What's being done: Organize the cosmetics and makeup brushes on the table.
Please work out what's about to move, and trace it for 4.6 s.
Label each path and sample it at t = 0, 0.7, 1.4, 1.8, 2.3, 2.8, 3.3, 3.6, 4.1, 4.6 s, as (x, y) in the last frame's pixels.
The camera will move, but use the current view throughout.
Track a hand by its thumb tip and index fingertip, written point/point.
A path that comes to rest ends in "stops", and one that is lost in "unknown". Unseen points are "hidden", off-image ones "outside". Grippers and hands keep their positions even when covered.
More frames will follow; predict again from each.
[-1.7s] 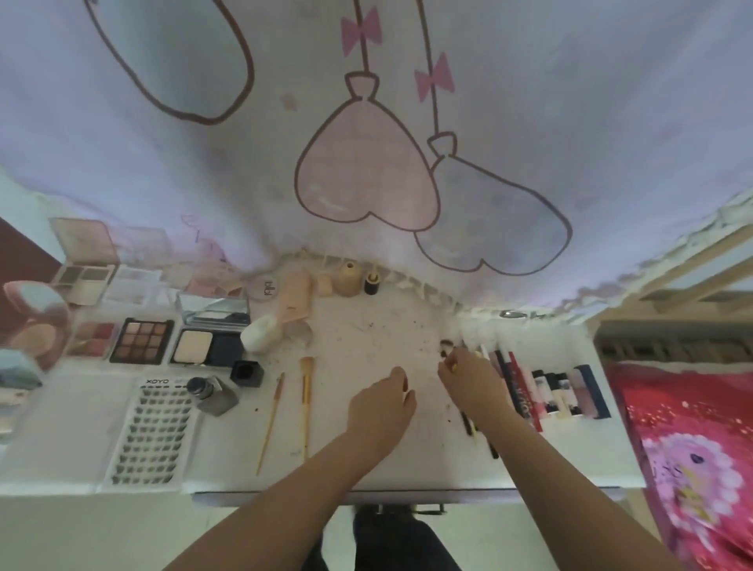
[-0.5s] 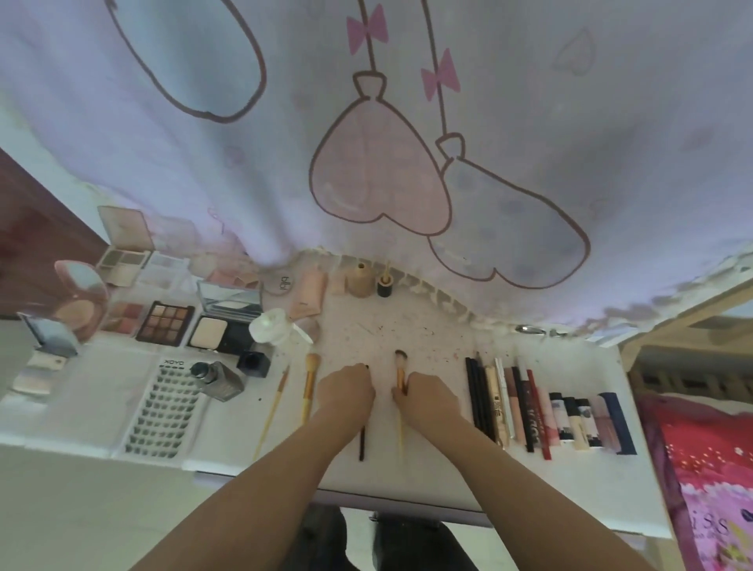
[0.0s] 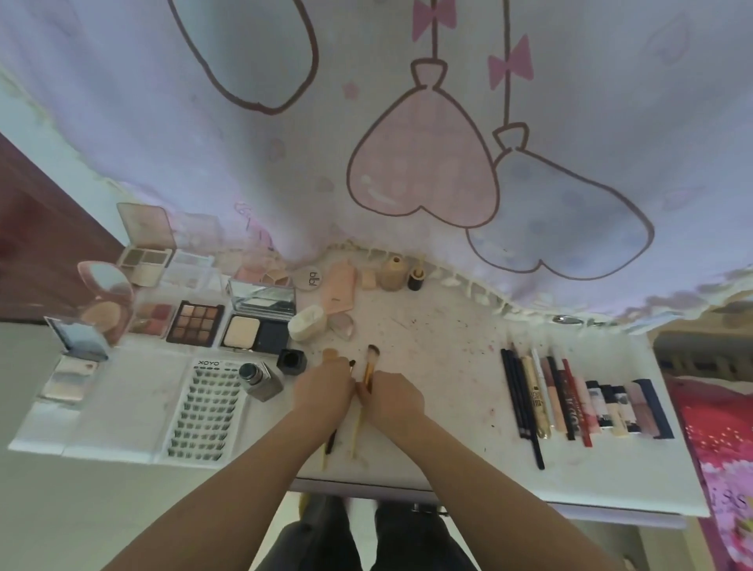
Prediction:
small black-handled makeup brush: (339, 412) (355, 402) stops
yellow makeup brush with dark bristles: (364, 398) (378, 392) stops
slim black makeup pencil: (513, 392) (513, 382) (482, 381) (425, 407) (388, 409) (379, 396) stops
black pencil cap: hidden hidden hidden (575, 513) (451, 440) (416, 415) (483, 391) stops
slim black eyeliner pencil: (521, 394) (521, 394) (521, 394) (521, 394) (521, 394) (521, 394) (509, 390) (497, 359) (439, 421) (429, 407)
black eyeliner pencil cap: hidden hidden hidden hidden hidden hidden hidden hidden (483, 339) (455, 390)
left hand: (351, 370)/(339, 367) (512, 380)/(494, 372) (466, 379)/(459, 392) (400, 403)/(398, 423) (392, 382)/(381, 400) (382, 374)/(365, 365) (494, 375)/(480, 375) (486, 361)/(477, 380) (441, 386)/(427, 414) (428, 385)/(419, 376)
right hand: (360, 377)/(373, 391) (510, 345)/(509, 353) (467, 351)/(481, 371) (446, 357)/(456, 377) (422, 377)/(427, 385) (399, 369)/(408, 387) (493, 347)/(495, 353) (486, 333)/(489, 348) (479, 321)/(478, 335) (460, 387)/(462, 386)

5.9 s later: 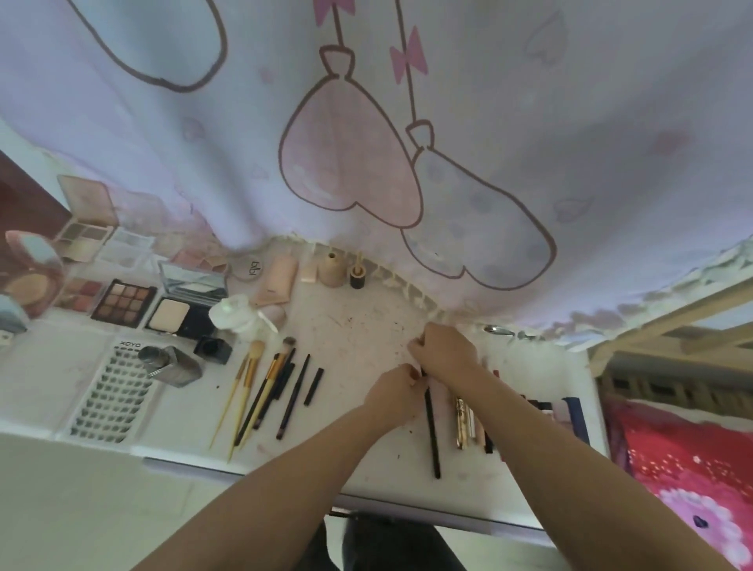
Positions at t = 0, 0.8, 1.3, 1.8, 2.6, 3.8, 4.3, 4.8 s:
long black eyebrow pencil: (429, 418) (305, 436) (301, 403) stops
gold mascara tube: (462, 424) (462, 424) (462, 424) (462, 424) (392, 364) (354, 369) (358, 375) (351, 377)
gold-handled mascara wand: hidden hidden hidden hidden hidden (396, 358) (397, 366) (408, 376)
left hand: (423, 375)/(419, 384) (344, 386)/(329, 404) (331, 356)/(317, 360) (417, 371)/(405, 375) (394, 362)/(384, 373) (366, 361)/(363, 365) (370, 368)/(368, 369) (349, 373)/(349, 381)
right hand: (416, 339)/(424, 349) (414, 338)/(411, 347) (342, 378)/(351, 394) (459, 354)/(462, 358) (405, 331)/(410, 351) (394, 339)/(392, 372) (393, 355)/(390, 360) (411, 375)/(413, 376)

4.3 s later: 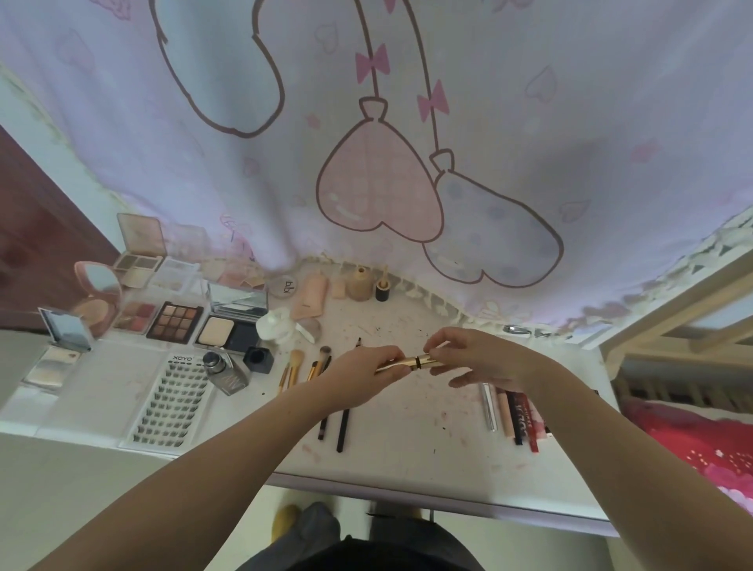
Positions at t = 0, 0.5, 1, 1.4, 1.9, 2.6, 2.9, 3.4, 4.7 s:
gold mascara tube: (400, 365) (390, 372) (380, 380) (373, 375) (367, 392) stops
gold-handled mascara wand: (431, 360) (440, 371) (421, 375) (382, 387) (375, 387) stops
silver mascara tube: (489, 406) (489, 406) (489, 406) (489, 406) (489, 406) (444, 368) (410, 377) (407, 381) (403, 371)
left hand: (407, 363)/(403, 367) (386, 371)/(385, 380) (385, 366)/(369, 372) (378, 364)/(357, 370) (464, 379)/(449, 376) (437, 369)/(426, 372) (408, 376)/(396, 391) (403, 377)/(397, 381) (406, 367)/(389, 370)
right hand: (427, 350)/(423, 356) (443, 371)/(444, 372) (419, 376)/(424, 387) (377, 388)/(390, 403) (482, 352)/(489, 360) (447, 345)/(455, 377) (420, 363)/(419, 373) (422, 366)/(423, 380) (430, 392)/(430, 403)

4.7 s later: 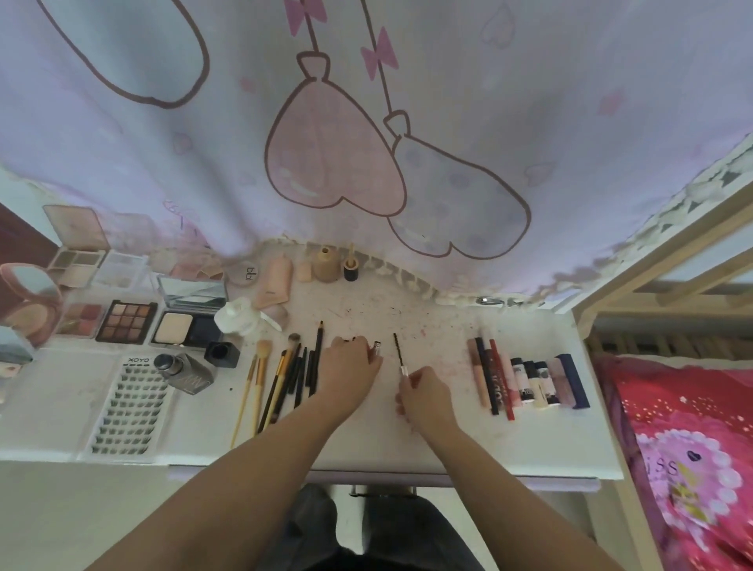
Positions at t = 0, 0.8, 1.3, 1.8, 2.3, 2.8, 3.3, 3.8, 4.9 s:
silver mascara tube: (376, 352) (356, 377) stops
silver-handled mascara wand: (402, 367) (368, 375) stops
peach cosmetic tube: (479, 380) (479, 380) (462, 355) (388, 343) (361, 350) (377, 346) (361, 341) (386, 363) (383, 374)
brown-handled applicator wand: hidden hidden hidden (399, 335) (381, 342) (400, 341) (443, 342) (401, 367) (386, 375)
thick black eyeliner pen: (487, 376) (487, 376) (487, 376) (487, 376) (487, 376) (487, 376) (487, 376) (487, 376) (461, 349)
left hand: (380, 349)/(363, 352) (453, 354)/(440, 351) (457, 363)/(442, 360) (388, 339)/(387, 353) (370, 340)/(371, 346) (381, 340)/(380, 347) (367, 337)/(359, 345) (386, 356)/(369, 359) (463, 360)/(444, 361)
right hand: (405, 372)/(406, 382) (472, 329)/(476, 334) (450, 332)/(464, 345) (398, 320)/(404, 332) (383, 333)/(388, 343) (408, 334)/(404, 344) (454, 348)/(449, 347) (398, 370)/(408, 383) (458, 324)/(467, 336)

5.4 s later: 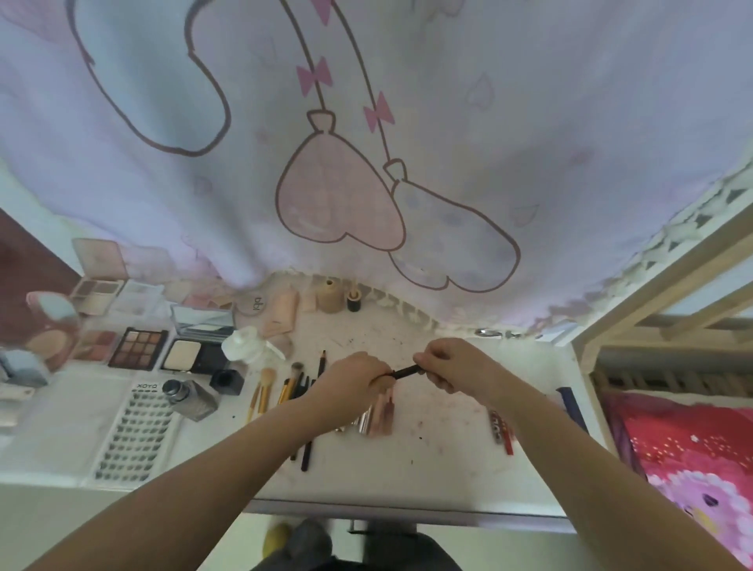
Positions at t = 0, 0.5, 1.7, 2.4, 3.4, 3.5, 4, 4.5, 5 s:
thick black eyeliner pen: (401, 373) (357, 370) (404, 423) stops
black eyeliner pen cap: (419, 367) (444, 343) (411, 411) stops
dark red lettered cosmetic tube: (495, 427) (495, 427) (495, 427) (446, 374) (426, 387) (428, 385) (428, 385) (426, 387) (440, 403)
red applicator wand with silver handle: hidden hidden hidden (472, 358) (450, 394) (453, 390) (452, 387) (514, 373) (482, 398)
left hand: (392, 371)/(385, 386) (345, 373)/(352, 384) (471, 387)/(458, 382) (449, 372)/(436, 378) (422, 376)/(418, 379) (425, 375)/(422, 378) (424, 378)/(420, 379) (415, 383)/(414, 387) (432, 375)/(411, 378)
right hand: (413, 354)/(423, 371) (455, 343)/(447, 348) (483, 349)/(492, 358) (456, 345)/(466, 368) (439, 363)/(439, 375) (447, 360)/(449, 382) (444, 369)/(444, 377) (530, 378)/(524, 377) (465, 414)/(468, 425)

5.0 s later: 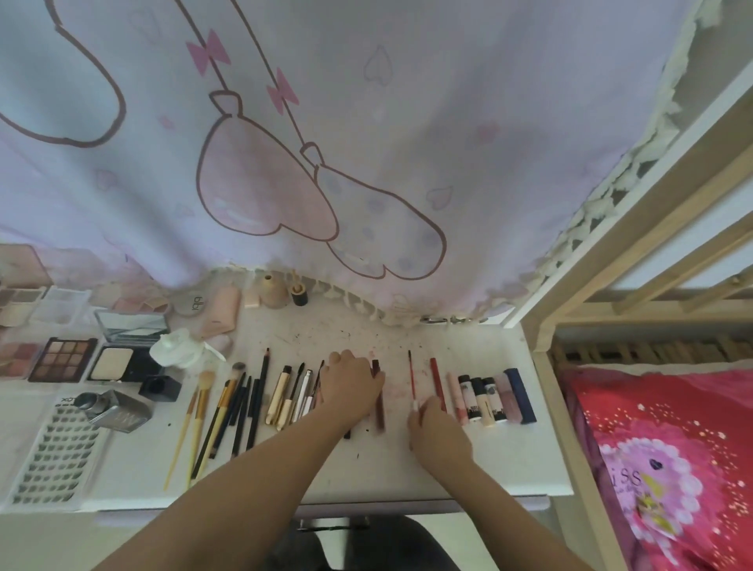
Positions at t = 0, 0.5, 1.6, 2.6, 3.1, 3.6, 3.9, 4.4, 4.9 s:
red applicator wand with silver handle: (413, 389) (379, 375) stops
red makeup pencil: (438, 386) (438, 386) (393, 451) (390, 385) (396, 376) stops
pink lip gloss tube: (456, 398) (456, 398) (456, 398) (427, 388) (415, 384) (438, 376) (441, 370) (443, 374) (448, 371)
left hand: (380, 366)/(361, 370) (368, 360)/(350, 358) (411, 418)/(400, 448) (382, 379)/(371, 383) (418, 394)/(410, 395) (436, 379)/(424, 388) (435, 372)/(430, 375) (437, 377)/(435, 372) (442, 371)/(441, 376)
right hand: (413, 403)/(417, 414) (392, 386)/(402, 401) (464, 339)/(462, 355) (403, 386)/(403, 395) (418, 385)/(426, 387) (434, 352)/(439, 383) (442, 362)/(439, 366) (446, 358)/(449, 386) (449, 354)/(454, 380)

